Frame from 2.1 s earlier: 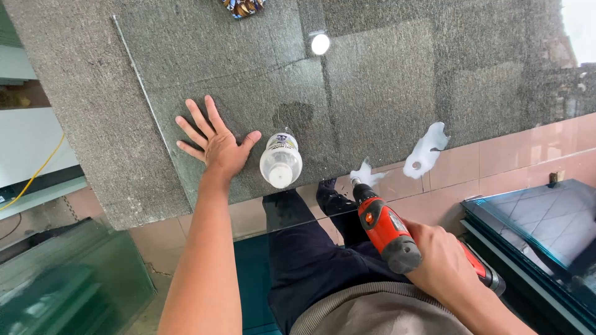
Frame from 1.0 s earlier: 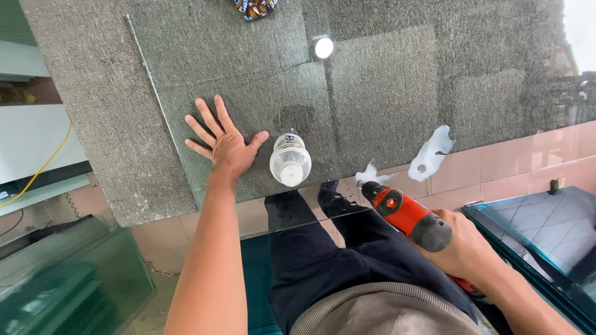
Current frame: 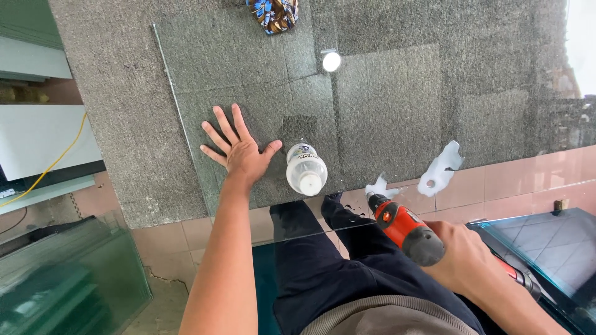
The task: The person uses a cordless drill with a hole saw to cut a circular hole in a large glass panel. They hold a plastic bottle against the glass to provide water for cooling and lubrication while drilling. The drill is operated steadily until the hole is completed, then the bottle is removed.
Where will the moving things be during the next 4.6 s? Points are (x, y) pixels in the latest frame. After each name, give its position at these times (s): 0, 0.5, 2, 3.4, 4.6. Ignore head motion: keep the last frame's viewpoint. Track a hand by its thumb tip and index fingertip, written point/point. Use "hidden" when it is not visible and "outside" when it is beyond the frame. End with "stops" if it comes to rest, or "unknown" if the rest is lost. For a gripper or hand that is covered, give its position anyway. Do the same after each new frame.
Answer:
red and black cordless drill: (409, 231) (408, 241) (414, 224) (421, 228) (412, 238)
right hand: (416, 248)/(427, 254) (423, 258)/(423, 262) (426, 244)/(441, 248) (438, 249)/(447, 251) (422, 258)/(434, 262)

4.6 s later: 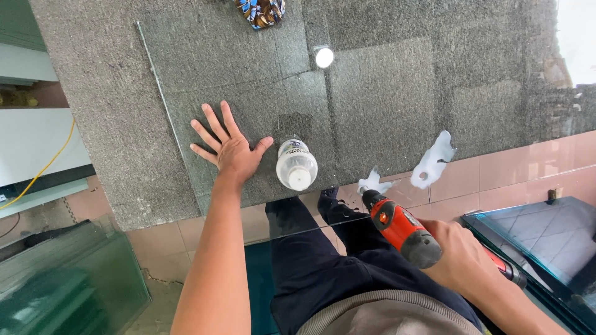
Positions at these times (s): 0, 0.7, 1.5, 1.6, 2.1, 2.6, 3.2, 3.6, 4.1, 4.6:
red and black cordless drill: (405, 231) (413, 222) (403, 226) (402, 227) (407, 232) (414, 224) (409, 216) (401, 218) (394, 227) (398, 233)
right hand: (415, 250)/(427, 253) (432, 242)/(437, 242) (408, 243)/(426, 248) (408, 247)/(421, 251) (416, 249)/(431, 253) (430, 247)/(440, 247) (420, 237)/(433, 240) (406, 241)/(418, 238) (410, 245)/(420, 251) (414, 250)/(417, 254)

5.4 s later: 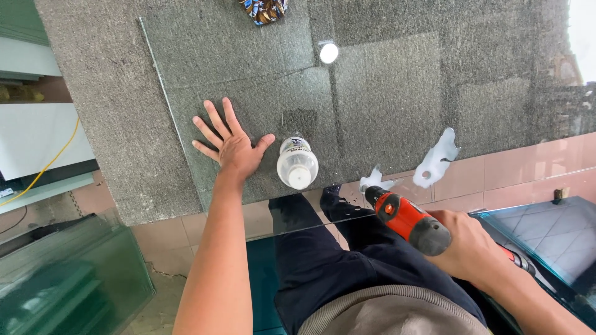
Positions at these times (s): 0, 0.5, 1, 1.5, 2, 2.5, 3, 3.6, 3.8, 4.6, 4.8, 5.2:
red and black cordless drill: (411, 222) (409, 222) (413, 221) (436, 232) (432, 233) (422, 234) (415, 227) (409, 224) (408, 223) (401, 224) (403, 225) (410, 222)
clear plastic water bottle: (297, 164) (297, 164) (324, 187) (333, 234) (324, 205) (251, 154) stops
left hand: (274, 133)/(223, 100) (293, 169)/(249, 119) (333, 212)/(311, 183) (343, 243)/(320, 241) (335, 220)/(312, 210) (279, 161)/(246, 132) (265, 172)/(214, 130) stops
right hand: (420, 242)/(435, 244) (415, 243)/(431, 245) (413, 242)/(430, 247) (426, 252)/(446, 265) (421, 256)/(435, 262) (412, 256)/(433, 260) (403, 249)/(414, 255) (398, 246)/(407, 251) (397, 244)/(405, 248) (395, 247)/(417, 249) (401, 247)/(417, 249) (402, 245)/(426, 251)

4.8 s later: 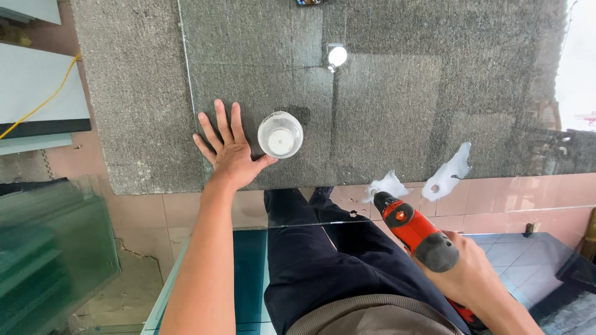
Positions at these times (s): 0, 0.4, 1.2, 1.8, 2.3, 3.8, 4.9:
red and black cordless drill: (418, 234) (427, 232) (417, 237) (428, 232) (426, 221) (422, 233) (417, 235)
right hand: (415, 255)/(430, 260) (416, 253)/(440, 263) (424, 258)/(434, 265) (420, 251)/(446, 261) (423, 244)/(436, 248) (427, 257)/(441, 261) (411, 257)/(428, 262)

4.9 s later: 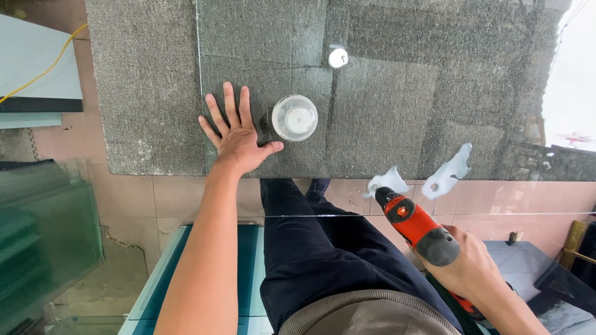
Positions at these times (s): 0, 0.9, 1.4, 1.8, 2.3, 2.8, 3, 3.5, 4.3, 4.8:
red and black cordless drill: (420, 228) (425, 220) (420, 228) (424, 230) (433, 223) (424, 220) (420, 222) (416, 232) (429, 227) (431, 218)
right hand: (413, 249)/(429, 255) (417, 240)/(430, 245) (419, 248)/(436, 256) (420, 249)/(437, 257) (423, 242)/(441, 249) (420, 240)/(438, 247) (432, 245)/(437, 252) (424, 252)/(432, 254) (446, 254)/(451, 253) (426, 238)/(449, 244)

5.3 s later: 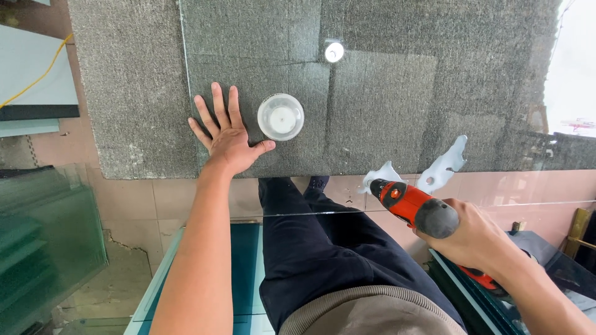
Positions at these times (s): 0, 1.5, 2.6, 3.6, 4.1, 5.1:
right hand: (416, 231)/(437, 236) (419, 230)/(439, 233) (430, 245)/(439, 246) (422, 240)/(432, 245) (413, 235)/(442, 243) (418, 237)/(439, 241)

